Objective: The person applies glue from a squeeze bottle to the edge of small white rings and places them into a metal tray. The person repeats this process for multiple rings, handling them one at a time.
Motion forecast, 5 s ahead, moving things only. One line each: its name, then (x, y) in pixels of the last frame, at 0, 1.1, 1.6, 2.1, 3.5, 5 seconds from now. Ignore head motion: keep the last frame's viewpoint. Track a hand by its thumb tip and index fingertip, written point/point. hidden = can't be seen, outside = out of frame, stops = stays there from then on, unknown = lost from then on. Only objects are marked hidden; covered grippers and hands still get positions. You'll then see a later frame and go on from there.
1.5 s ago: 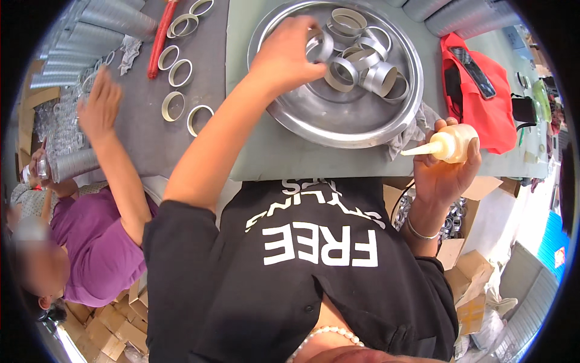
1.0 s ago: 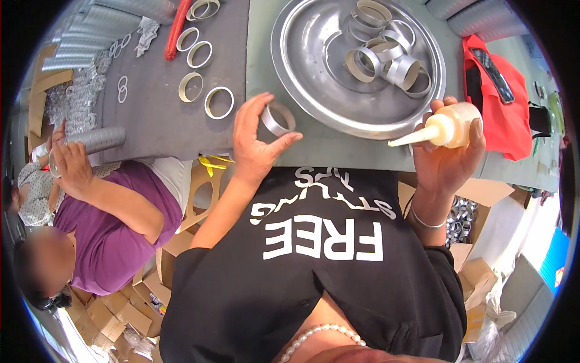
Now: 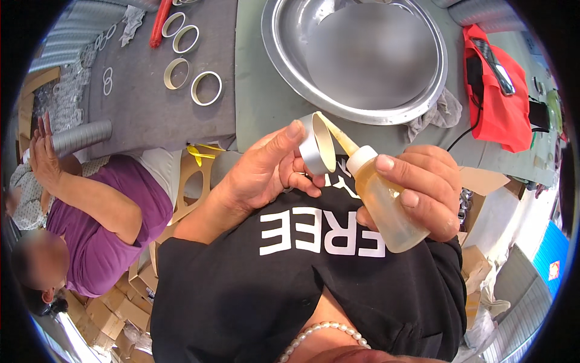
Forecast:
glue squeeze bottle: (388, 201) (420, 189) (428, 124) (457, 116) (459, 112) (478, 140)
silver-white ring: (316, 143) (329, 151) (337, 158) (239, 29) outside (198, 9)
silver-white ring: (358, 46) (358, 46) (358, 46) (358, 46) (358, 46) (259, 105)
left hand: (288, 117)/(326, 137) (324, 178)/(328, 115) (324, 160)/(340, 146) (213, 83)/(202, 65) outside (268, 117)/(250, 84)
right hand: (359, 209)/(414, 194) (393, 208)/(446, 156) (447, 114)/(424, 90) (482, 110)/(457, 93) (484, 112)/(463, 91) (505, 154)/(485, 110)

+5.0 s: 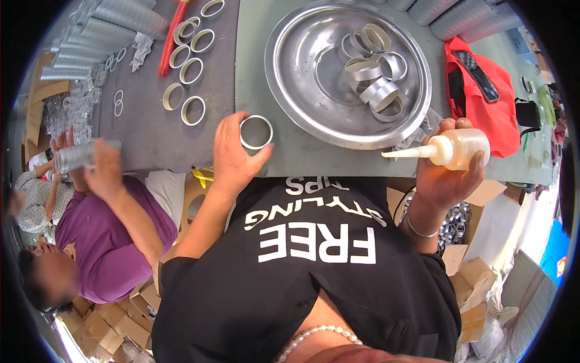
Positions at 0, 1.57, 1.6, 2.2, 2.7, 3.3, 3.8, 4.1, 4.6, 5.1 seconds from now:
glue squeeze bottle: (456, 150) (401, 188) (403, 185) (432, 127) (453, 138) (438, 132) (417, 190) (362, 213) (371, 205) (396, 182)
silver-white ring: (256, 132) (321, 174) (322, 176) (243, 126) (203, 110) stops
silver-white ring: (362, 70) (362, 70) (362, 70) (362, 70) (364, 71) (251, 130) (285, 151) (300, 163) (299, 164) (313, 180)
left hand: (265, 144)/(249, 114) (314, 189)/(321, 158) (314, 186)/(323, 162) (256, 143)/(235, 108) (362, 83)/(362, 61) (251, 129)/(238, 114) (262, 139)/(292, 136) (275, 139)/(315, 159) (303, 182)/(304, 137) (309, 189)/(318, 167)
right hand: (483, 159)/(462, 120) (390, 202)/(420, 151) (393, 197)/(421, 147) (455, 118)/(430, 104) (478, 135)/(452, 114) (467, 128)/(439, 107) (408, 222)/(450, 160) (341, 225)/(381, 204) (351, 221)/(386, 188) (384, 194)/(414, 143)

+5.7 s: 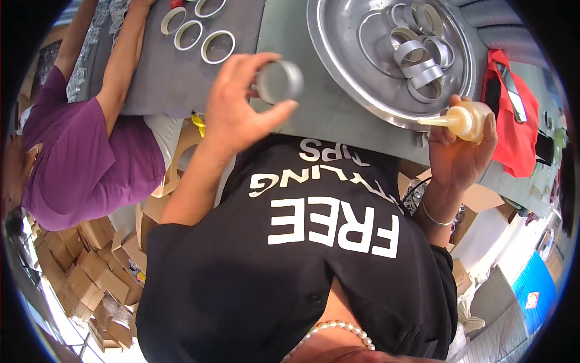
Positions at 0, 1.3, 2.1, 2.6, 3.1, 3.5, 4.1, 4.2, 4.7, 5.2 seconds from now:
glue squeeze bottle: (467, 122) (472, 131) (405, 200) (428, 198) (454, 151) (467, 132) (490, 161) (489, 162) (483, 145) (461, 193)
silver-white ring: (279, 83) (216, 55) stops
silver-white ring: (410, 54) (284, 91) (336, 130) (348, 134) (360, 150) (250, 76) (230, 32) stops
silver-white ring: (418, 68) (418, 68) (418, 68) (418, 68) (418, 68) (418, 68) (421, 73) (415, 70) (281, 77) (324, 113)
left hand: (287, 103)/(279, 61) (296, 96)/(282, 58) (317, 99)/(348, 127) (344, 171)/(358, 98) (345, 158)/(370, 143) (260, 90)/(246, 59) (400, 67)/(434, 63) (399, 71)/(428, 57) (291, 93)/(277, 50) (296, 86)/(330, 107)
right hand: (494, 125)/(467, 97) (501, 138)/(477, 105) (375, 205)/(434, 199) (397, 214)/(458, 179) (465, 157)/(457, 113) (493, 132)/(469, 107) (511, 168)/(496, 137) (511, 170)/(496, 138) (509, 154)/(488, 119) (439, 222)/(498, 173)

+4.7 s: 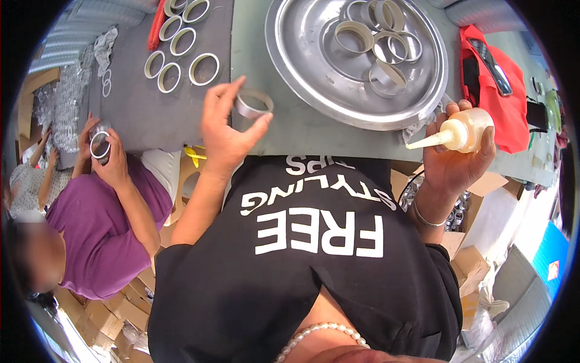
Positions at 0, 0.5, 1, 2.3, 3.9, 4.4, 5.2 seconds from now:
glue squeeze bottle: (465, 131) (436, 188) (386, 200) (423, 127) (478, 155) (472, 151) (460, 173)
silver-white ring: (254, 104) (293, 133) (311, 148) (318, 181) (187, 95) stops
silver-white ring: hidden hidden hidden hidden (369, 71) (266, 96) (286, 133)
left hand: (267, 117)/(247, 78) (262, 114)/(303, 124) (289, 126)/(321, 134) (320, 188)/(331, 216) (374, 90)/(373, 80) (240, 74)/(250, 95) (270, 136)/(286, 106)
right hand: (494, 133)/(465, 102) (416, 220)/(475, 159) (356, 214)/(412, 189) (445, 112)/(416, 101) (484, 150)/(488, 151) (493, 160)/(482, 140) (459, 206)/(482, 140)

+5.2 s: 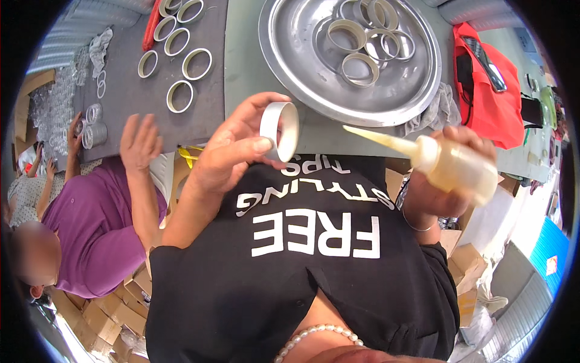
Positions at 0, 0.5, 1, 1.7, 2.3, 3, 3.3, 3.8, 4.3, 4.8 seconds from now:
glue squeeze bottle: (456, 168) (380, 201) (412, 188) (436, 113) (467, 132) (448, 116) (445, 153) (381, 201) (412, 188) (420, 125)
silver-white ring: (280, 132) (305, 144) (319, 153) (234, 101) (170, 92) (170, 92) hidden hidden hidden hidden
silver-white ring: (360, 70) (360, 70) (360, 70) (360, 70) (372, 70) (248, 104) (275, 125) (307, 147) (318, 156) (325, 162)
left hand: (263, 134)/(279, 104) (283, 133)/(310, 124) (309, 174)/(317, 134) (240, 122)/(227, 80) (350, 76)/(371, 74) (256, 115)/(247, 81) (269, 137)/(278, 106) (283, 126)/(313, 135) (313, 174)/(320, 128) (312, 167)/(323, 149)
right hand: (456, 200)/(477, 134) (351, 212)/(408, 196) (403, 211)/(444, 148) (463, 104)/(433, 90) (492, 134)/(470, 112) (476, 113)/(448, 92) (462, 167)/(467, 115) (350, 216)/(409, 193) (394, 215)/(435, 153) (443, 112)/(414, 94)

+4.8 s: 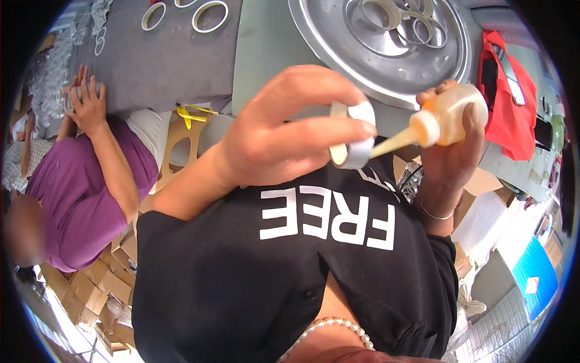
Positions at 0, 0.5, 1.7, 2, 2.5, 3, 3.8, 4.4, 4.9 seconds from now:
glue squeeze bottle: (449, 116) (478, 115) (473, 150) (424, 191) (412, 184) (447, 161) (474, 110) (487, 141) (478, 153)
silver-white ring: (353, 133) (188, 46) (188, 46) (188, 46) (188, 46) (188, 46) (188, 46) hidden hidden
silver-white ring: (381, 14) (381, 14) (284, 77) (323, 108) (335, 110) (352, 126) (242, 17) stops
silver-white ring: hidden hidden (378, 20) (378, 20) (378, 20) (378, 20) (378, 20) (319, 8) (278, 90)
left hand: (331, 138)/(354, 119) (314, 28)/outside (280, 90)/(283, 62) (284, 66)/(333, 103) (326, 116)/(337, 84) (334, 139)/(358, 123) (281, 25)/outside (341, 36)/outside (280, 109)/(277, 66)
right hand: (476, 109)/(448, 84) (504, 120)/(482, 96) (486, 171)/(490, 124) (386, 218)/(466, 186) (376, 195)/(443, 176) (435, 169)/(464, 124) (503, 119)/(478, 94) (511, 158)/(494, 118) (492, 174)/(502, 123)

